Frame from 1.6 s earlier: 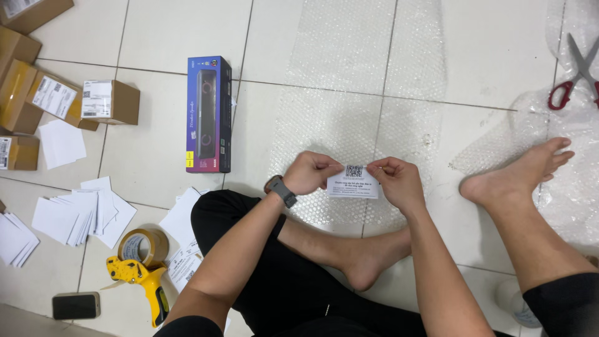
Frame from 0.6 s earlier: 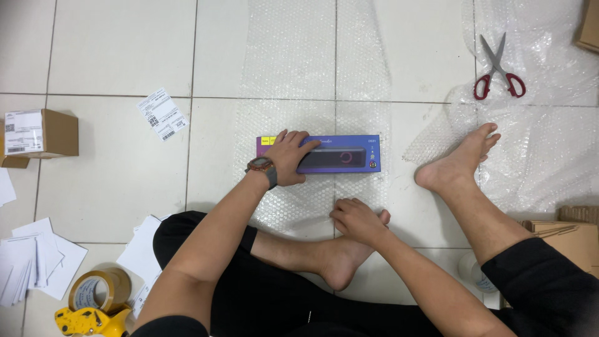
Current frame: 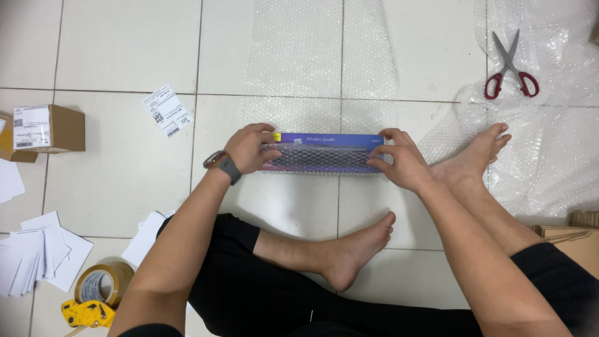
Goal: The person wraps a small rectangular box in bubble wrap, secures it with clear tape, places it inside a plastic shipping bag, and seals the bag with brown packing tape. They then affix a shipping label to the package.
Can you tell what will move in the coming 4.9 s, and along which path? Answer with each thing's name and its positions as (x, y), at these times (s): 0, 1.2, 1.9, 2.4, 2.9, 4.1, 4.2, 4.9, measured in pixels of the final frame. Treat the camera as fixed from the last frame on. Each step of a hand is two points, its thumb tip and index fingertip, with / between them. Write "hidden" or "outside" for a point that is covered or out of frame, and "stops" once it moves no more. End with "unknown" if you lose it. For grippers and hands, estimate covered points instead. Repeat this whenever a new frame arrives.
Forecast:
white QR code card: hidden hidden (328, 132) (323, 151) hidden hidden hidden hidden
blue and purple speaker box: (323, 153) (317, 142) (320, 112) (317, 135) (318, 127) (315, 106) (315, 103) (318, 93)
long strip of bubble wrap: (322, 94) (319, 88) (318, 74) (315, 86) (312, 92) (320, 89) (320, 84) (316, 93)
left hand: (280, 157)/(275, 149) (281, 177)/(283, 127) (314, 154)/(314, 96) (302, 177)/(310, 127) (311, 173)/(323, 127) (278, 74)/(271, 36) (280, 68)/(274, 49) (287, 150)/(297, 116)
right hand: (368, 164)/(371, 158) (337, 177)/(338, 133) (337, 110)/(352, 103) (334, 182)/(321, 136) (388, 78)/(387, 98) (323, 118)/(332, 111) (325, 122)/(332, 99) (393, 153)/(375, 122)

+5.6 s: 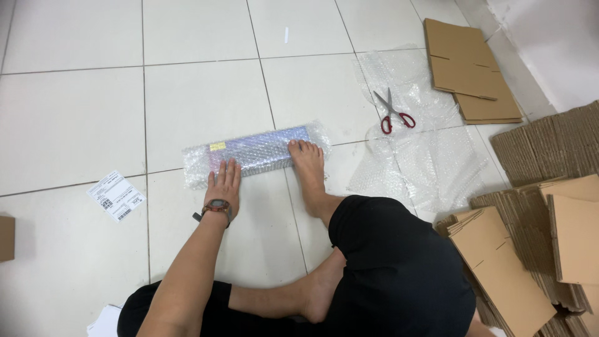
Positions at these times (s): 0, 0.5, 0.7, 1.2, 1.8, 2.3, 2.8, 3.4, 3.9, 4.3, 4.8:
roll of clear tape: (393, 217) (365, 154) (310, 178) (268, 201) (270, 233) (257, 248) (262, 235) (269, 225) (269, 218) (269, 218) (271, 223)
red-handled scissors: (392, 111) (392, 111) (392, 111) (392, 111) (392, 111) (380, 121) (408, 83) (291, 263) (283, 253) (300, 218) (268, 198)
large loose bubble wrap sheet: (416, 140) (416, 140) (416, 140) (416, 140) (416, 140) (416, 140) (389, 136) (376, 147) stops
piece of clear tape: hidden hidden hidden hidden hidden hidden hidden hidden (233, 227) (233, 181) hidden
left hand: (233, 192)/(237, 163) (301, 178)/(311, 149) (296, 184)/(290, 166) (263, 203)/(259, 198) (243, 237)/(249, 243) (230, 264)/(234, 272) (239, 245)/(238, 249) (247, 229)/(248, 236) (231, 223)/(233, 228) (248, 173)/(234, 189) (267, 220)/(258, 222)
right hand: (420, 255)/(422, 250) (391, 160)/(381, 152) (321, 182)/(314, 174) (274, 204)/(274, 198) (250, 233)/(249, 232) (367, 147)/(380, 131) (422, 76)/(405, 83) (312, 263)/(294, 271) (281, 259)/(279, 247) (301, 234)/(299, 224) (274, 224)/(279, 204)

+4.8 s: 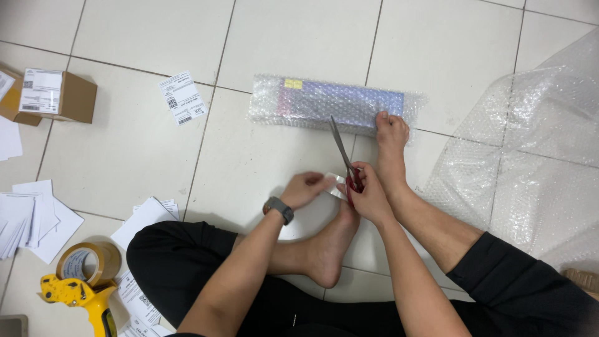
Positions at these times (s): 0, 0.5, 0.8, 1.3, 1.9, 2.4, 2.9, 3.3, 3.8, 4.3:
roll of clear tape: (338, 186) (326, 195) (335, 193) (333, 191) (336, 190) (335, 189) (330, 192) (337, 184) (342, 183) (327, 189)
red-handled scissors: (347, 164) (343, 161) (311, 260) (300, 226) (350, 215) (349, 223) (318, 257) (313, 219) (243, 192) (243, 192)
piece of clear tape: hidden hidden hidden (284, 191) (291, 166) (282, 173) (272, 166) (244, 164) (250, 152) (289, 159)
piece of clear tape: hidden hidden hidden hidden hidden hidden hidden (273, 187) (290, 187) (314, 205)
left hand: (334, 179)/(325, 175) (308, 184)/(306, 188) (279, 186)/(280, 195) (277, 190)/(281, 196) (319, 191)/(292, 170) (308, 192)/(282, 177) (290, 191)/(268, 174) (265, 188)/(238, 170) (279, 188)/(247, 154) (313, 200)/(281, 165)
right hand: (340, 186)/(353, 167) (337, 186)/(353, 159) (321, 261)/(309, 261) (298, 242)/(301, 225) (336, 228)/(350, 210) (335, 242)/(350, 223) (324, 259)/(312, 263) (306, 226)/(313, 218) (352, 186)/(350, 167) (336, 164)/(340, 157)

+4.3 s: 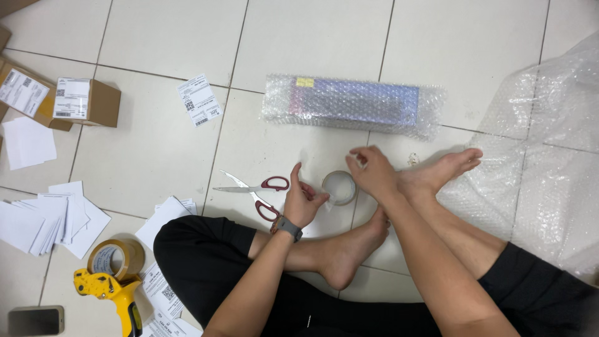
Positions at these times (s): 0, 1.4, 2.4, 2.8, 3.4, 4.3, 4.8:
blue and purple speaker box: (354, 104) (413, 118) (403, 121) (404, 122) (309, 116) (375, 94) (377, 109)
long strip of bubble wrap: (352, 104) (417, 113) (408, 123) (409, 124) (318, 114) (377, 89) (378, 110)
piece of clear tape: (302, 157) (401, 42) (410, 108) hidden hidden hidden hidden
left hand: (328, 198)/(295, 163) (407, 119)/(393, 51) (419, 118)/(395, 112) (407, 143)/(438, 80) (277, 118)/(242, 87) (353, 84)/(343, 67) (373, 102)/(391, 83)
right hand: (350, 161)/(354, 153) (425, 126)/(435, 119) (402, 146)/(417, 121) (404, 148)/(427, 119) (359, 98)/(351, 113) (400, 101)/(421, 90) (387, 105)/(393, 74)

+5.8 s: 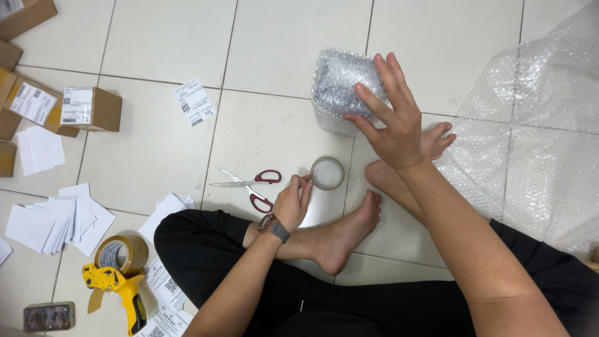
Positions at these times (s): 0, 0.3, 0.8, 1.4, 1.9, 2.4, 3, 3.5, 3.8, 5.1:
blue and purple speaker box: (347, 91) (342, 93) (356, 99) (256, 81) (207, 112) (206, 101) stops
long strip of bubble wrap: (347, 91) (342, 93) (356, 99) (256, 81) (207, 112) (206, 101) stops
piece of clear tape: (309, 183) (311, 145) hidden hidden hidden hidden hidden hidden hidden hidden
left hand: (312, 183)/(305, 183) (308, 150)/(298, 150) (349, 95)/(370, 54) (243, 79)/(186, 46) (237, 109)/(216, 89) (366, 99)/(359, 86) outside unknown
right hand: (344, 119)/(354, 85) (341, 123)/(349, 92) (346, 126)/(373, 96) (328, 190)/(323, 165) (335, 151)/(334, 143) (282, 184)/(279, 179) outside unknown

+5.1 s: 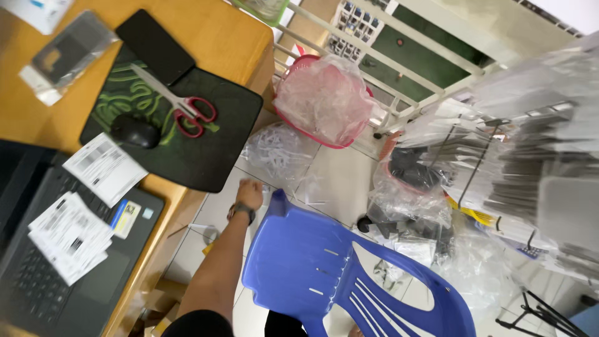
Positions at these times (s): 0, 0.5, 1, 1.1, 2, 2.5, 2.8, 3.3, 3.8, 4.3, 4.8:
clear plastic bag: (326, 95) (327, 95) (326, 121) (322, 130) outside outside outside outside outside outside outside
left hand: (269, 181)/(261, 177) (303, 78)/(294, 74) (283, 112)/(291, 112) (277, 134)/(286, 135) outside outside outside outside outside outside outside

